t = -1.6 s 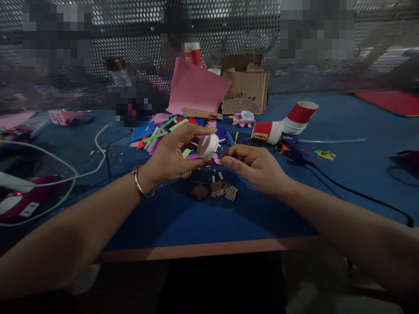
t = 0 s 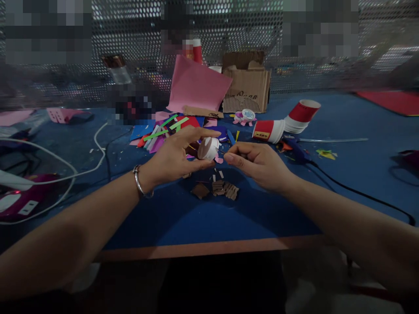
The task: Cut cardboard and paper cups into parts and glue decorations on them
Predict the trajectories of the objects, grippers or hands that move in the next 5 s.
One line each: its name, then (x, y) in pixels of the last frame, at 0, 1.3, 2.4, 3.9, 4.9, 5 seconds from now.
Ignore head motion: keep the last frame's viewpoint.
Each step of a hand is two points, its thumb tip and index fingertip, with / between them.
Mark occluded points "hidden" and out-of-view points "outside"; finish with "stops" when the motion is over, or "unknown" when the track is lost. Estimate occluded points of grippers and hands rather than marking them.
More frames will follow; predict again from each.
white paper cup base: (206, 148) (206, 146) (214, 172) (214, 157) stops
white paper cup base: (211, 149) (210, 146) (214, 177) (215, 153) stops
small dark thread snips: (230, 154) (232, 159) (236, 157) stops
left hand: (214, 165)/(220, 137) (217, 161)/(213, 141) (226, 171)/(216, 180) (226, 162)/(224, 162) (225, 162)/(217, 167) (225, 162)/(219, 166)
right hand: (220, 156)/(228, 167) (217, 164)/(228, 167) (219, 171)/(227, 169) (224, 167)/(234, 164) stops

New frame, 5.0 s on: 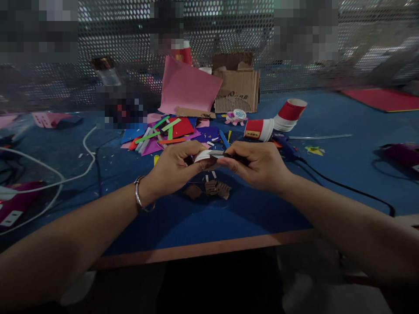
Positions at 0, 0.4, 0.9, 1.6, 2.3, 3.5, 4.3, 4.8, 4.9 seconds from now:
white paper cup base: (205, 158) (207, 159) (205, 152) (209, 155) (212, 160) (198, 143) (201, 145) (202, 148) (202, 148)
white paper cup base: (206, 155) (208, 154) (207, 149) (209, 153) (213, 160) (202, 143) (206, 145) (207, 148) (206, 148)
small dark thread snips: (229, 157) (230, 145) (231, 149) (233, 149) (230, 144) (226, 156) stops
left hand: (216, 162)/(210, 166) (219, 158)/(212, 160) (220, 155)/(201, 146) (217, 160)/(204, 146) (212, 150)/(205, 154) (207, 160)/(187, 157) (204, 162)/(193, 166) (207, 163)/(197, 168) (208, 163)/(199, 167)
right hand: (215, 165)/(227, 167) (223, 146)/(235, 156) (213, 163)/(221, 155) (214, 163)/(217, 154) (216, 156)/(220, 158) (211, 163)/(213, 160) (211, 164)/(219, 170) stops

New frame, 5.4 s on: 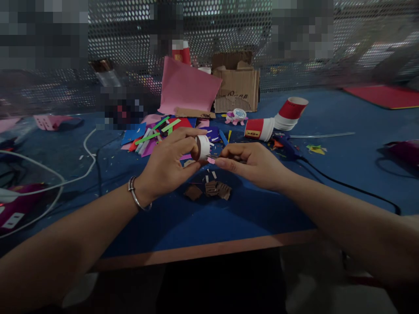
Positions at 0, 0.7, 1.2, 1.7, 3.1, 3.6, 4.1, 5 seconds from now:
white paper cup base: (201, 147) (204, 151) (205, 152) (197, 164) (206, 174) (206, 173) (205, 173) (206, 162)
white paper cup base: (206, 147) (208, 151) (208, 152) (198, 162) (206, 175) (206, 174) (206, 175) (208, 159)
left hand: (206, 161)/(197, 164) (201, 161)/(200, 166) (199, 160)/(200, 167) (203, 158)/(202, 159) (226, 177)/(213, 175) (224, 173)/(212, 172) (224, 170)/(210, 165) (213, 168)/(214, 161)
right hand: (210, 163)/(223, 170) (214, 161)/(226, 170) (214, 165)/(230, 173) (212, 169)/(228, 166) (213, 173)/(226, 174) (216, 167)/(229, 171) (216, 164)/(223, 166) (213, 176)/(221, 166)

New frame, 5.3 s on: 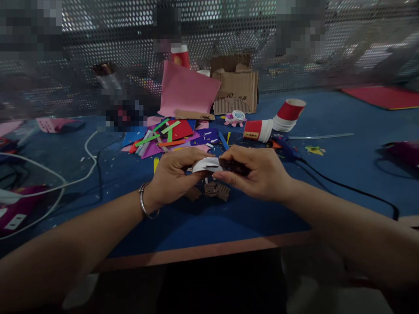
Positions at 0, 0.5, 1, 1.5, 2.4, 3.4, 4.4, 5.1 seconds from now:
white paper cup base: (205, 166) (204, 168) (205, 165) (204, 165) (198, 159) (201, 164) (202, 167) (206, 178)
white paper cup base: (207, 163) (205, 165) (206, 162) (207, 163) (201, 158) (204, 162) (204, 166) (209, 180)
small dark thread snips: (226, 167) (227, 167) (225, 166) (226, 148) (224, 151) (224, 154) (229, 148) (228, 164)
left hand: (212, 171)/(218, 166) (210, 171)/(219, 167) (217, 173)/(217, 168) (219, 166)/(214, 164) (215, 163)/(209, 158) (216, 166)/(207, 162) (217, 171)/(211, 164) (220, 173)/(212, 170)
right hand: (212, 178)/(222, 171) (212, 179)/(225, 173) (213, 173)/(227, 173) (219, 154)/(235, 160) (215, 159)/(227, 164) (216, 160)/(227, 168) (223, 151)/(231, 159) (220, 172)/(224, 172)

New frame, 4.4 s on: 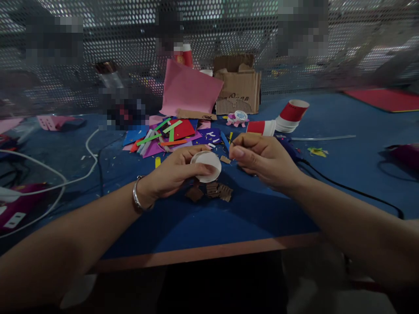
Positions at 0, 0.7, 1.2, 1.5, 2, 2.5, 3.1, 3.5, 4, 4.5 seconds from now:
white paper cup base: (206, 167) (210, 179) (206, 161) (207, 162) (210, 166) (204, 156) (196, 174) (197, 178) stops
white paper cup base: (207, 166) (211, 180) (208, 160) (209, 162) (214, 166) (222, 161) (223, 169) (221, 174) stops
small dark thread snips: (232, 148) (230, 164) (233, 154) (231, 149) (231, 146) (237, 140) (232, 149) (234, 158) (236, 154) (235, 154)
left hand: (220, 172)/(214, 164) (223, 173)/(215, 170) (211, 151)/(206, 148) (215, 151)/(213, 148) (208, 155)/(213, 155) (195, 149)/(195, 148) (191, 166)/(188, 166) (191, 160)/(187, 162) (200, 178)/(203, 181) (193, 195)/(196, 195)
right hand: (227, 151)/(234, 160) (222, 172)/(227, 173) (215, 162)/(222, 164) (214, 159)/(224, 162) (214, 161)/(224, 160) (224, 152)/(236, 156) (226, 159)/(232, 164) (227, 161)/(234, 167) (227, 159)/(236, 161) (225, 159)/(234, 160)

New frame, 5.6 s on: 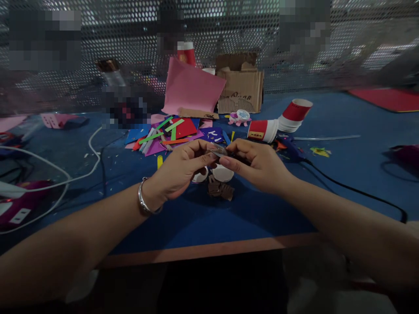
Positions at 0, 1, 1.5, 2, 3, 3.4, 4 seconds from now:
small dark thread snips: (229, 155) (228, 150) (229, 146) (229, 146) (231, 142) (234, 154) (233, 156)
small brown cardboard square: (213, 155) (215, 159) (208, 157) (207, 159) (219, 168) stops
left hand: (221, 155)/(215, 153) (226, 156)/(217, 160) (219, 154)/(209, 154) (219, 155)/(203, 153) (213, 170)/(225, 167) (220, 172)/(222, 174) (213, 168)/(217, 166)
right hand: (218, 160)/(226, 162) (225, 149)/(242, 166) (221, 148)/(236, 159) (220, 149)/(233, 159) (223, 148)/(236, 152) (228, 158)/(238, 160) (234, 157)/(230, 158)

